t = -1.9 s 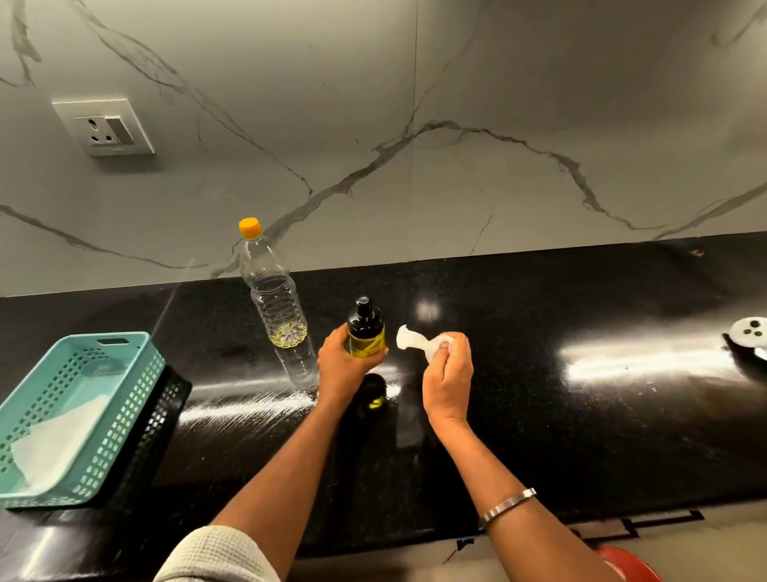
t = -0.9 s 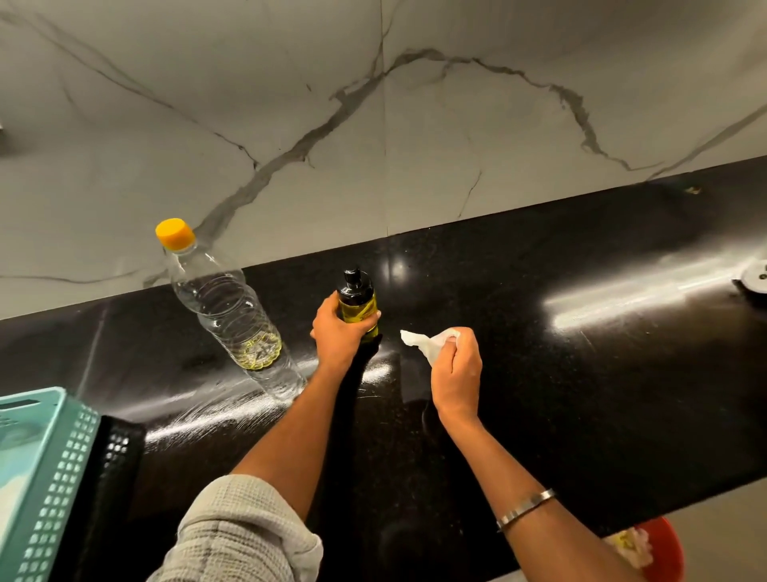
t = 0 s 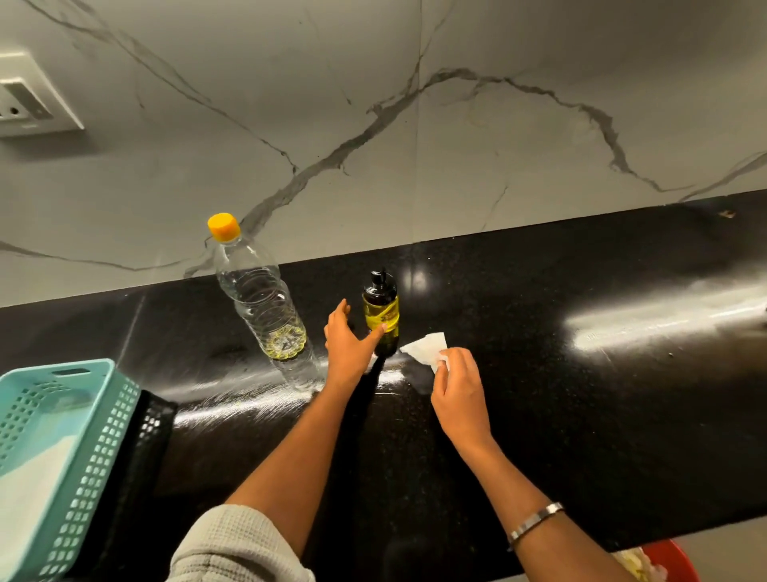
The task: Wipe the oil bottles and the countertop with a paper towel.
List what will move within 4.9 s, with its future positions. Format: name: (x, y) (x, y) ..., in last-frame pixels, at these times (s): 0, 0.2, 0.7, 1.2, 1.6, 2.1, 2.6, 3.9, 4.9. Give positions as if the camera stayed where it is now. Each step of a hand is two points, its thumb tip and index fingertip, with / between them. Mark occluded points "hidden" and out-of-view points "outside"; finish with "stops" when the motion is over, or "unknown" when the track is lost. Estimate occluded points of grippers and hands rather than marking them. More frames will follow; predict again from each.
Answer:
white paper towel: (428, 350) (404, 363) (285, 404) (418, 372) (225, 465) (271, 384) (163, 485) (287, 517) (281, 531)
left hand: (386, 326)/(346, 302) (338, 353)/(326, 332) (228, 432)/(225, 413) (230, 442)/(230, 427) (149, 498)/(151, 479) (135, 499)/(139, 481) (118, 501)/(126, 483) (220, 517)/(216, 503) (225, 535)/(224, 519)
right hand: (442, 363)/(438, 359) (411, 386)/(407, 378) (273, 445)/(283, 403) (389, 401)/(413, 370) (205, 520)/(219, 462) (257, 419)/(268, 380) (155, 550)/(151, 495) (286, 563)/(279, 511) outside/(266, 533)

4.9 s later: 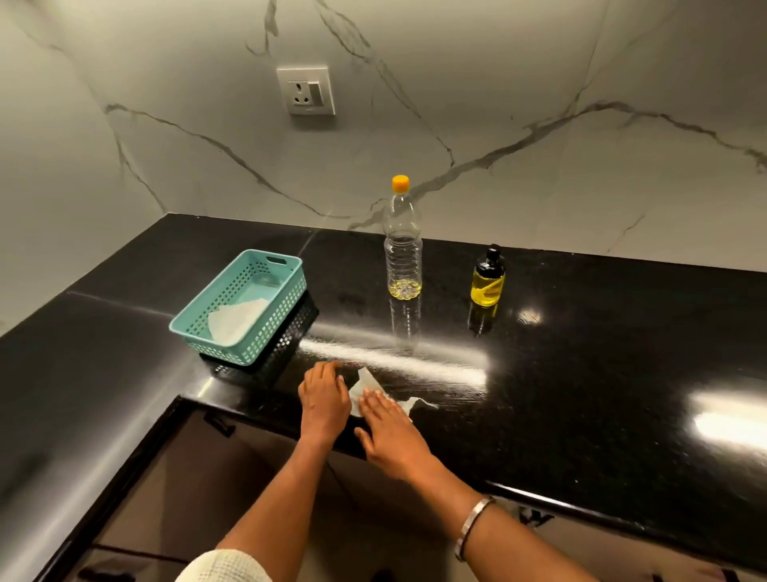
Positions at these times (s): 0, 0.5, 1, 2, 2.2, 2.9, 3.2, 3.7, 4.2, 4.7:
clear plastic bottle with yellow cap: (403, 241) (403, 241) (402, 238) (366, 222) (370, 230) (384, 232) (390, 245) stops
white paper towel: (372, 391) (405, 321) (434, 295) (420, 286) (415, 282) (400, 294) (422, 305) (455, 311) (519, 314) (551, 314)
left hand: (338, 378)/(339, 371) (357, 317)/(351, 305) (428, 251)/(394, 232) (385, 221)/(365, 209) (390, 227)/(370, 217) (405, 228)/(385, 218) (411, 244)/(390, 229) (421, 242)/(395, 229) (414, 274)/(395, 279) (509, 285)/(480, 266)
right hand: (356, 424)/(361, 390) (399, 336)/(404, 319) (425, 311)/(436, 291) (418, 301)/(417, 285) (421, 293)/(418, 281) (401, 314)/(395, 287) (430, 317)/(419, 304) (463, 326)/(451, 311) (519, 334)/(518, 325) (550, 332)/(551, 321)

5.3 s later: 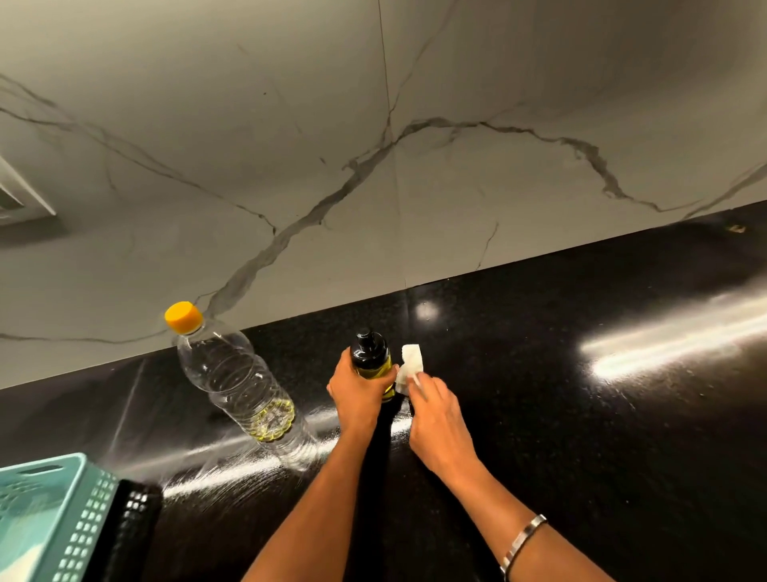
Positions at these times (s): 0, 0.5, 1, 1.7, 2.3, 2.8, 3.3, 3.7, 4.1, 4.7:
small black-capped oil dispenser: (373, 365) (342, 348) (318, 347) (336, 358) (361, 366) (371, 379) (370, 387) (378, 375) (379, 375) (378, 381)
white paper towel: (410, 366) (417, 364) (409, 352) (391, 388) (371, 429) (388, 436) (420, 423) (435, 414) stops
left hand: (400, 370)/(373, 353) (370, 359)/(340, 343) (351, 357)/(318, 341) (369, 374)/(336, 351) (394, 386)/(361, 356) (406, 402)/(373, 372) (405, 405)/(371, 380) (408, 387)/(378, 369) stops
right hand: (419, 417)/(410, 381) (398, 399)/(423, 372) (391, 384)/(416, 358) (398, 414)/(391, 390) (369, 425)/(356, 403) (390, 436)/(374, 398) (426, 432)/(416, 418) (438, 429)/(423, 409) (442, 421)/(429, 411) (444, 421)/(432, 413)

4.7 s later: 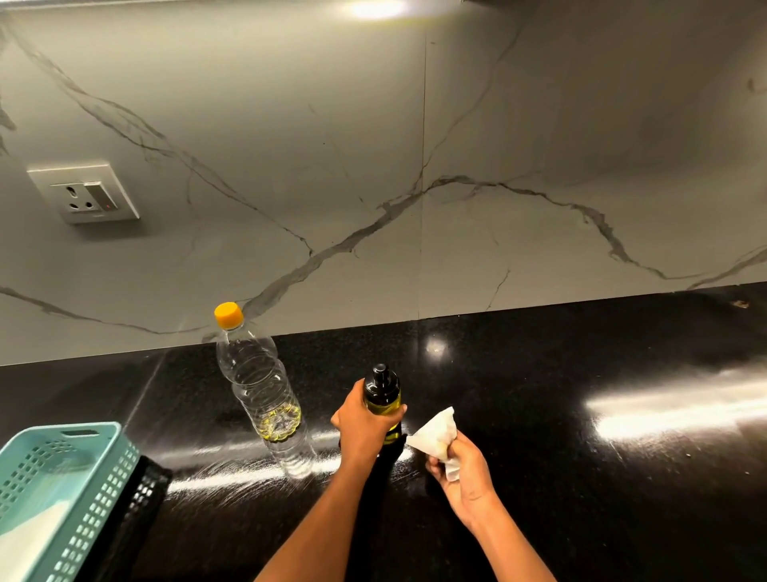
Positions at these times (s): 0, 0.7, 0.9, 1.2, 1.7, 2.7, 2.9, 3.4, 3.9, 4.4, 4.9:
white paper towel: (436, 437) (432, 441) (426, 439) (394, 449) (393, 485) (494, 491) (523, 510) outside outside outside outside
left hand: (409, 407)/(383, 384) (414, 415)/(375, 384) (408, 424)/(355, 386) (356, 448)/(336, 422) (378, 485)/(383, 483) (483, 509)/(490, 489) (524, 523)/(528, 506) outside outside outside outside
right hand: (439, 441)/(428, 431) (437, 444)/(424, 435) (430, 448)/(414, 435) (400, 453)/(385, 447) (386, 505)/(372, 502) (493, 496)/(489, 487) (528, 518)/(523, 502) outside outside outside outside

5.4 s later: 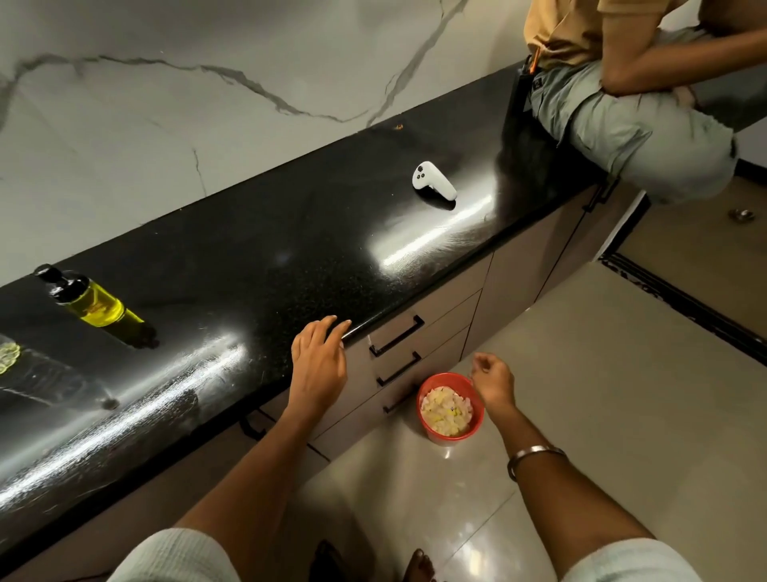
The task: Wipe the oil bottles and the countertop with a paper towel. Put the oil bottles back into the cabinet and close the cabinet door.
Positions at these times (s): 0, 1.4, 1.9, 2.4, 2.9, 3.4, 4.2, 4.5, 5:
small black-capped oil dispenser: (84, 298) (84, 298) (84, 298) (81, 297) (91, 299) (71, 305) outside outside outside
left hand: (336, 349)/(342, 324) (8, 385)/outside (16, 354)/(7, 331) (41, 330)/(34, 324) (34, 333)/(65, 332) (35, 335)/(66, 334) outside outside outside
right hand: (473, 367)/(471, 359) (69, 336)/(57, 328) (64, 322)/(57, 312) (70, 321)/(95, 279) (74, 319)/(93, 288) (53, 328)/(73, 296) outside outside outside

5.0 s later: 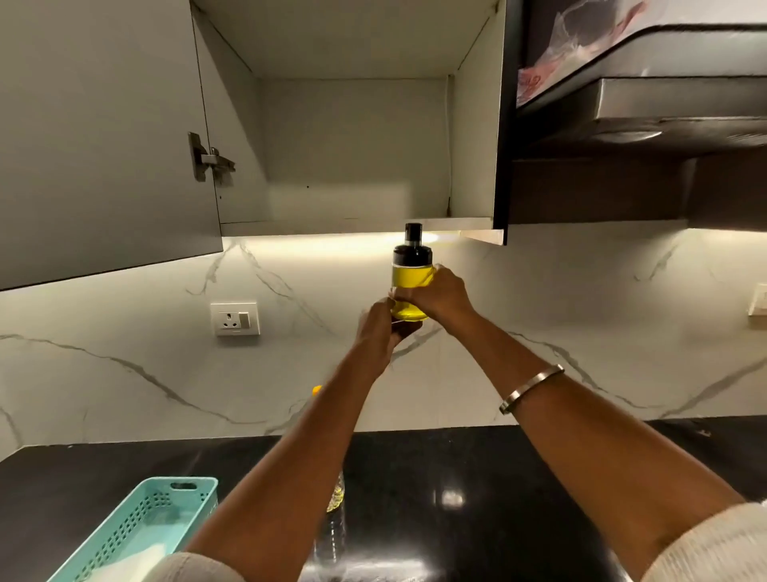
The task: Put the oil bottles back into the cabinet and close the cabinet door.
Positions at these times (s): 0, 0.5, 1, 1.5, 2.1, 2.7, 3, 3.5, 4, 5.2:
small black-capped oil dispenser: (411, 275) (418, 195) (418, 153) (414, 170) (412, 183) (413, 183) (413, 186) (411, 185) (411, 185) hidden
clear plastic bottle with yellow cap: (336, 482) (336, 482) (336, 482) (336, 482) (336, 482) (336, 482) (336, 482) (336, 482) (336, 482) (322, 443)
left hand: (395, 303)/(409, 303) (427, 236)/(416, 232) (430, 189)/(407, 179) (426, 198)/(402, 192) (419, 202)/(396, 197) (409, 216)/(394, 205) (395, 199)/(385, 198) (343, 211)/(347, 193) (308, 312)/(306, 295) (311, 474)/(306, 461)
right hand: (390, 290)/(415, 279) (395, 211)/(420, 199) (394, 167)/(422, 158) (402, 178)/(420, 175) (397, 195)/(411, 192) (398, 208)/(409, 202) (394, 195)/(415, 184) (356, 202)/(358, 187) (322, 305)/(312, 293) (317, 473)/(337, 439)

